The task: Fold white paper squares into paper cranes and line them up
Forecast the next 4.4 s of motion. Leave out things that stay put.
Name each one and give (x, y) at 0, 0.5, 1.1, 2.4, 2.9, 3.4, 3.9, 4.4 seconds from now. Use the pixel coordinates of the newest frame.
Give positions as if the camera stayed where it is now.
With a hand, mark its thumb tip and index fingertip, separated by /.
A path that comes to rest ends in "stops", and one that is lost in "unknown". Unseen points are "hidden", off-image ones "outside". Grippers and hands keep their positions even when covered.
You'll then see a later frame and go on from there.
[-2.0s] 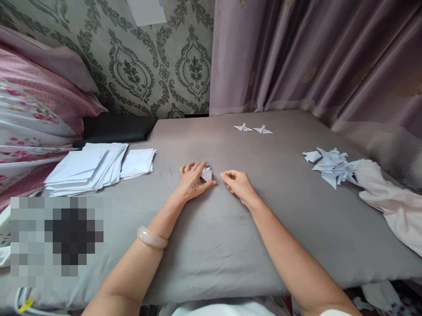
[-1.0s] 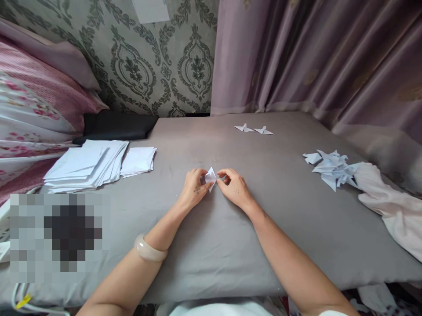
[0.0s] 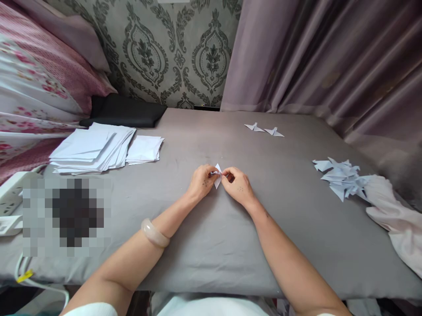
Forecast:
white paper crane: (218, 176) (218, 176) (219, 176) (210, 168) (214, 157) (236, 126) (239, 126) (239, 125)
left hand: (217, 175)/(219, 174) (217, 175)/(221, 174) (220, 175)/(222, 175) (207, 170)/(205, 168) (212, 156)/(209, 156) (235, 126)/(230, 128) (239, 126)/(235, 128) (239, 126)/(235, 129)
right hand: (225, 177)/(222, 176) (221, 172)/(220, 176) (222, 173)/(224, 177) (229, 172)/(230, 177) (234, 177)/(232, 180) stops

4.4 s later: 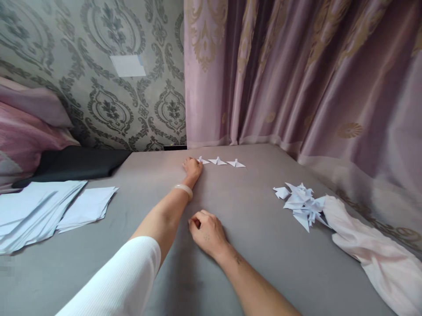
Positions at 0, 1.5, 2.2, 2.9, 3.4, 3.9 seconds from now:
white paper square: (89, 205) (89, 205) (89, 205) (76, 202) (50, 200) (12, 199)
left hand: (201, 162)/(198, 164) (123, 214)/(129, 213) (105, 209)/(83, 198) (66, 206)/(75, 210) (34, 211)/(45, 208) outside/(7, 210)
right hand: (193, 221)/(190, 224) (189, 222)/(192, 225) (187, 222)/(192, 224) (157, 218)/(160, 222) (105, 192)/(112, 197) (102, 194)/(112, 191)

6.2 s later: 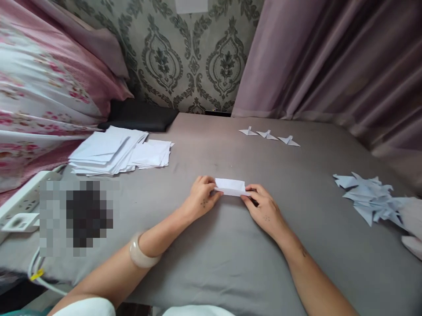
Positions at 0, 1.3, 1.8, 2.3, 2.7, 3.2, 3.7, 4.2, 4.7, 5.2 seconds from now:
left hand: (222, 193)/(218, 197) (221, 187)/(212, 190) (219, 198)/(228, 200) (217, 200)/(217, 202) (237, 199)/(234, 185) (228, 179)/(223, 175) (222, 197)/(233, 192) (231, 187)/(230, 192) (229, 184)/(226, 191) (230, 185)/(226, 191)
right hand: (245, 197)/(241, 197) (245, 190)/(249, 196) (237, 201)/(226, 191) (257, 203)/(242, 197) (262, 199)/(249, 198) (258, 198)/(255, 181) (246, 200)/(236, 194) (243, 190)/(240, 193) (242, 187)/(244, 194) (241, 187)/(243, 193)

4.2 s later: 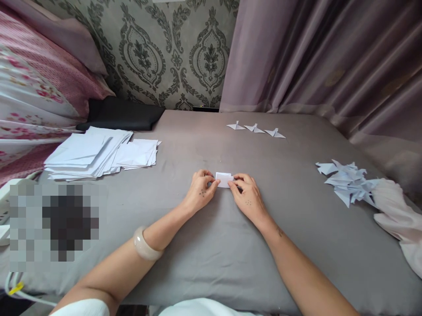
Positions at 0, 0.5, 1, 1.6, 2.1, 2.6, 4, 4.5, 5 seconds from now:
left hand: (218, 181)/(218, 186) (217, 179)/(215, 186) (218, 179)/(214, 186) (217, 180)/(214, 181) (214, 190)/(221, 189) (212, 194)/(216, 194) (213, 180)/(212, 184) stops
right hand: (230, 183)/(228, 186) (229, 180)/(231, 187) (228, 180)/(231, 186) (229, 181)/(232, 185) (229, 186)/(216, 184) (235, 189)/(224, 190) (226, 179)/(225, 182) stops

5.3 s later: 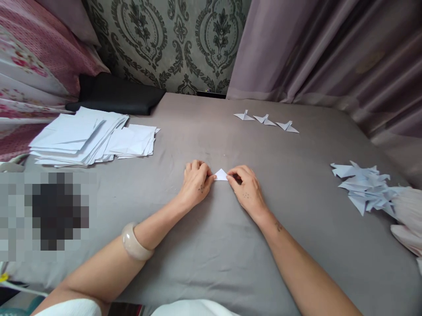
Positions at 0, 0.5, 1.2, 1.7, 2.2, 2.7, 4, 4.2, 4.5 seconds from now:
white paper square: (221, 176) (218, 176) (223, 180) (222, 182) (222, 182) (229, 176) (211, 168) (209, 172) (212, 175)
left hand: (213, 176)/(210, 176) (209, 178)/(209, 178) (213, 183)/(219, 183) (216, 181)/(217, 177) (217, 180)/(219, 180) (218, 175)/(215, 172) (208, 168)/(206, 168) (208, 167)/(205, 164) (205, 171)/(198, 155)
right hand: (229, 176)/(226, 176) (231, 188)/(218, 179) (234, 187)/(226, 185) (225, 188)/(229, 182) (230, 185)/(226, 179) (243, 180)/(230, 173) (227, 189)/(213, 184) (230, 185)/(219, 184) (230, 186)/(222, 187)

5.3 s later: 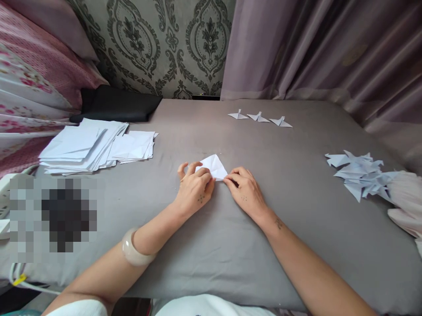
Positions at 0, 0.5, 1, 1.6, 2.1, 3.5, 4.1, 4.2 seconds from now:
white paper square: (213, 168) (214, 167) (214, 167) (213, 167) (215, 167) (216, 168) (214, 167) (215, 159)
left hand: (212, 180)/(215, 186) (215, 177)/(212, 180) (215, 178)/(210, 177) (206, 176)/(208, 176) (216, 178)/(216, 177) (224, 191)/(230, 180) (213, 174)/(213, 162) (211, 172)/(206, 151)
right hand: (226, 179)/(223, 181) (228, 177)/(227, 179) (226, 184)/(215, 183) (228, 184)/(216, 180) (227, 186)/(217, 184) (241, 192)/(228, 189) (227, 175)/(226, 177) (230, 174)/(226, 175)

